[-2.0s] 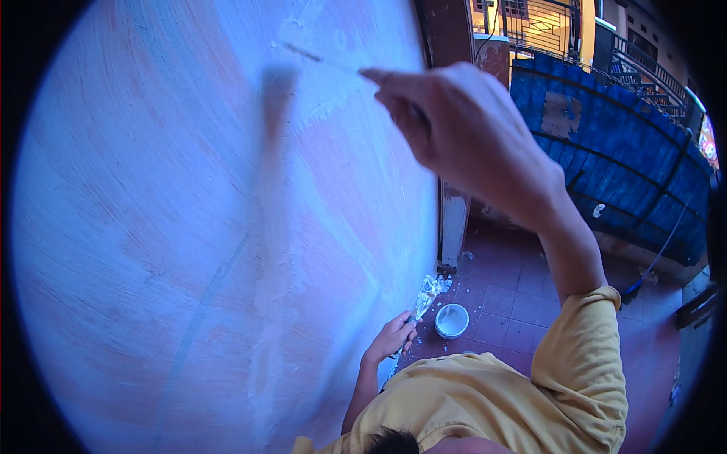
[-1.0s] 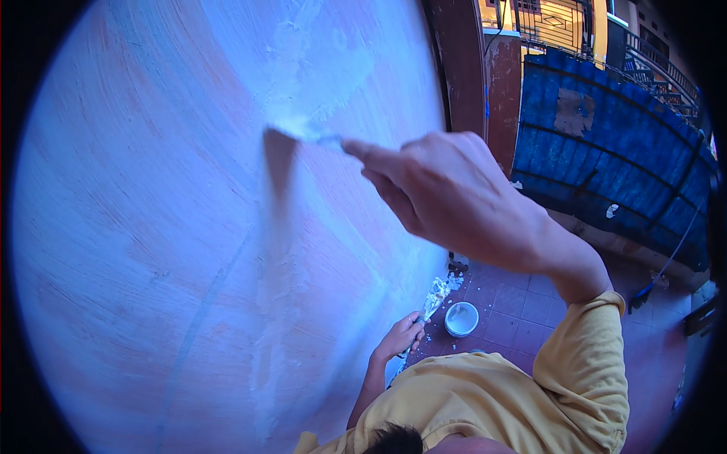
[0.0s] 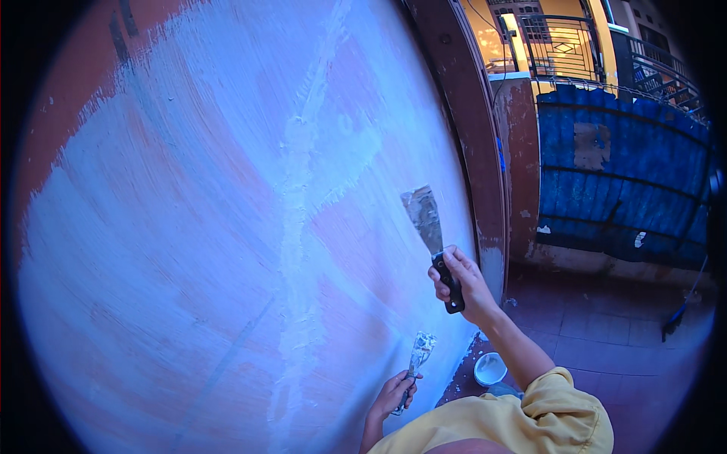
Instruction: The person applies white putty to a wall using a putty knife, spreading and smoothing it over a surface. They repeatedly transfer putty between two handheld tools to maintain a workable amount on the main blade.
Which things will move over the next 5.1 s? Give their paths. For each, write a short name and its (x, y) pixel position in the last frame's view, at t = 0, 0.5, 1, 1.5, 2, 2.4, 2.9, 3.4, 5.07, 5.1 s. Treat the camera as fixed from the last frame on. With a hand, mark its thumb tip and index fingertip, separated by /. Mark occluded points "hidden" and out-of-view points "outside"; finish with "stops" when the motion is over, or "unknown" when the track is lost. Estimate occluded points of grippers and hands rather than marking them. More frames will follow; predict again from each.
black-handled putty knife: (434, 244) (457, 206) (471, 177) (442, 126) (427, 54) (399, 13) outside outside outside outside
putty-covered putty knife: (412, 372) (425, 337) (442, 310) (393, 284) (370, 269) (367, 277) (366, 282) (377, 267) (389, 278) (388, 277)
left hand: (413, 376)/(421, 374) (424, 340)/(434, 337) (439, 314)/(447, 310) (390, 288)/(401, 288) (360, 273)/(376, 278) (354, 279)/(369, 291) (353, 284)/(369, 295) (370, 272)/(381, 286) (376, 301)/(380, 297) (376, 301)/(380, 297)
right hand: (447, 247)/(443, 258) (475, 204)/(465, 211) (486, 172)/(481, 186) (460, 126)/(454, 138) (441, 62)/(432, 68) (413, 19)/(403, 23) outside outside outside outside

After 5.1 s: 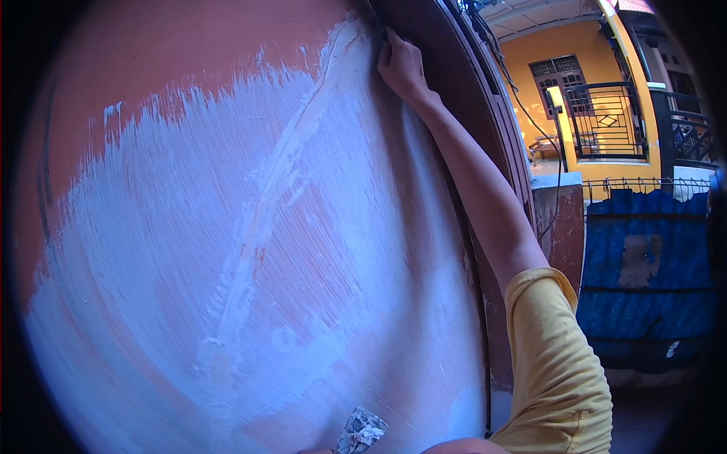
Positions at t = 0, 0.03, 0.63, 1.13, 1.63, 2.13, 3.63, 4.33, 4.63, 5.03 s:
black-handled putty knife: (381, 27) (380, 25) (376, 35) (385, 15) (380, 29) (384, 19) (383, 9) (377, 8) outside (378, 6)
putty-covered putty knife: (353, 440) (353, 439) (362, 434) (361, 437) (367, 438) stops
left hand: outside/(341, 453) outside/(341, 452) outside/(339, 450) outside/(343, 448) outside/(343, 447) outside/(346, 451) outside outside outside outside
right hand: (386, 42)/(387, 26) (386, 42)/(387, 26) (381, 54)/(384, 43) (393, 27)/(397, 23) (395, 41)/(395, 37) (395, 31)/(395, 25) (406, 5)/(407, 5) outside outside outside

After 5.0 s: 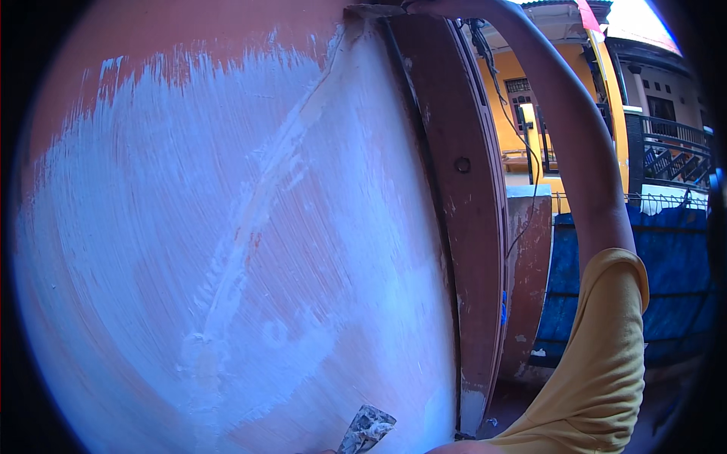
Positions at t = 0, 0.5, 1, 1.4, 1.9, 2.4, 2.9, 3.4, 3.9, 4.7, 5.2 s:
black-handled putty knife: (391, 10) (385, 12) (381, 12) (374, 14) (385, 16) (384, 2) outside (381, 9) (382, 16) (374, 18) (381, 14)
putty-covered putty knife: (359, 438) (358, 436) (363, 435) (366, 433) (368, 434) (371, 434) (367, 430) (371, 433) (379, 429) (376, 426) (368, 432)
left hand: outside (334, 453)/outside outside outside outside outside outside/(349, 450) outside outside/(344, 451) outside/(352, 453) outside
right hand: (415, 7)/(418, 7) (393, 18)/(395, 14) (390, 24)/(393, 11) (376, 31)/(384, 21) (391, 13)/(391, 5) outside/(400, 3) outside/(419, 4) (370, 2)/(400, 12) (384, 26)/(388, 15) (374, 29)/(378, 22) (387, 18)/(388, 14)

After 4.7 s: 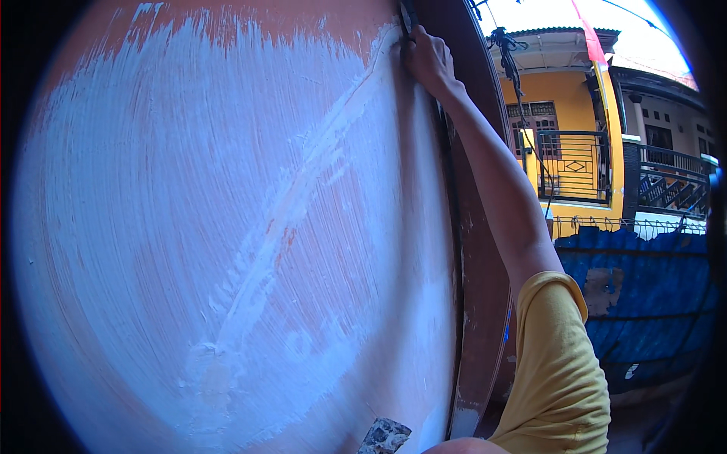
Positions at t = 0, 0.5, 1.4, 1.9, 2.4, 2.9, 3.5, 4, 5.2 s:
black-handled putty knife: (409, 30) (417, 27) (421, 9) (440, 8) (416, 20) (428, 8) (433, 15) (416, 13) (409, 30)
putty-covered putty knife: (379, 443) (376, 448) (379, 451) (375, 452) outside outside stops
right hand: (408, 40)/(412, 34) (423, 31)/(423, 28) (418, 9)/(436, 15) (446, 9)/(454, 14) (426, 14)/(436, 21) (415, 6)/(455, 17) (456, 15)/(465, 18) (417, 13)/(430, 16) (411, 37)/(413, 27)

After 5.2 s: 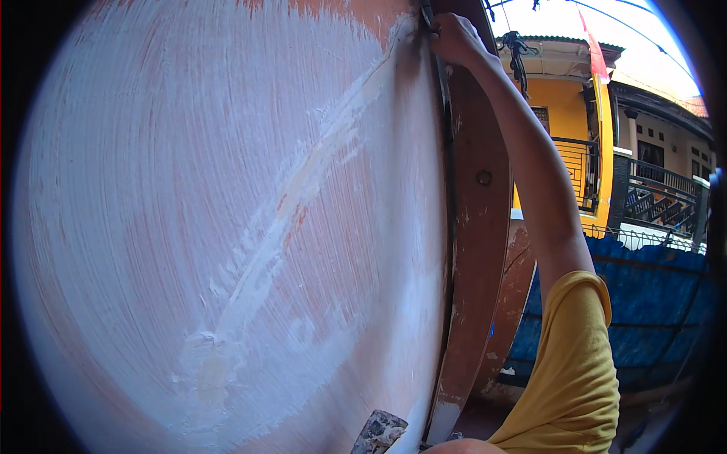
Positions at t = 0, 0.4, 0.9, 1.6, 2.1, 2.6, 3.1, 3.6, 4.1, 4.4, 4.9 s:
black-handled putty knife: (429, 24) (431, 13) (432, 12) (424, 1) (410, 2) (506, 1) (490, 375) (477, 385) (484, 383) (485, 385) (474, 397)
putty-covered putty knife: (374, 439) (371, 440) (370, 439) (363, 443) (356, 450) outside (377, 405) (401, 401) (420, 395) (422, 395) (415, 409)
left hand: outside outside outside outside outside outside (375, 409)/(383, 414) (400, 397)/(406, 407) (420, 392)/(423, 402) (425, 390)/(429, 399) (416, 406)/(414, 416)
right hand: (431, 31)/(433, 22) (425, 10)/(447, 16) (438, 11)/(445, 12) outside/(449, 14) outside (521, 13)/(514, 5) (512, 388)/(504, 371) (500, 399)/(493, 383) (504, 399)/(498, 381) (499, 399)/(496, 380) (487, 407)/(481, 395)

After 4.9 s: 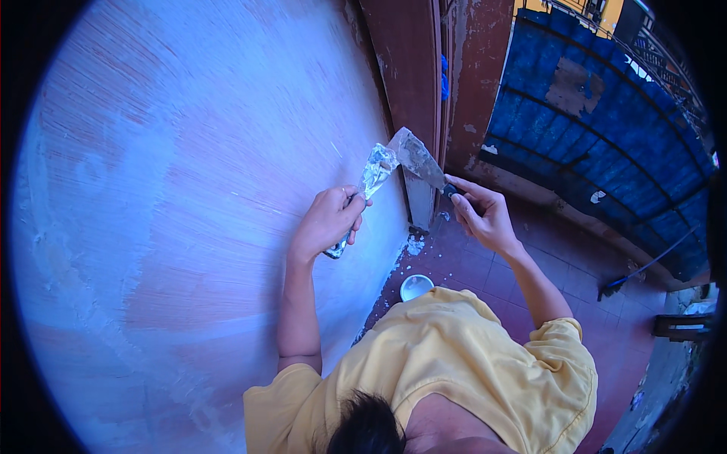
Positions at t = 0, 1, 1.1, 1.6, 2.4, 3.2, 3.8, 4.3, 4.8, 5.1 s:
black-handled putty knife: (437, 180) (411, 205) (408, 213) outside hidden hidden hidden hidden hidden hidden
putty-covered putty knife: (363, 197) (362, 197) (357, 205) (358, 234) (358, 242) (359, 241) (358, 241) (359, 237) stops
left hand: (363, 194)/(366, 207) (364, 192)/(366, 204) (357, 202)/(362, 213) (353, 232)/(367, 238) (350, 241)/(361, 236) (351, 244)/(361, 239) (356, 257)/(361, 248) (351, 247)/(358, 242) (350, 250)/(354, 242) (348, 248)/(350, 240)
right hand: (455, 196)/(446, 178) (427, 219)/(420, 201) (425, 224)/(416, 208) outside unknown

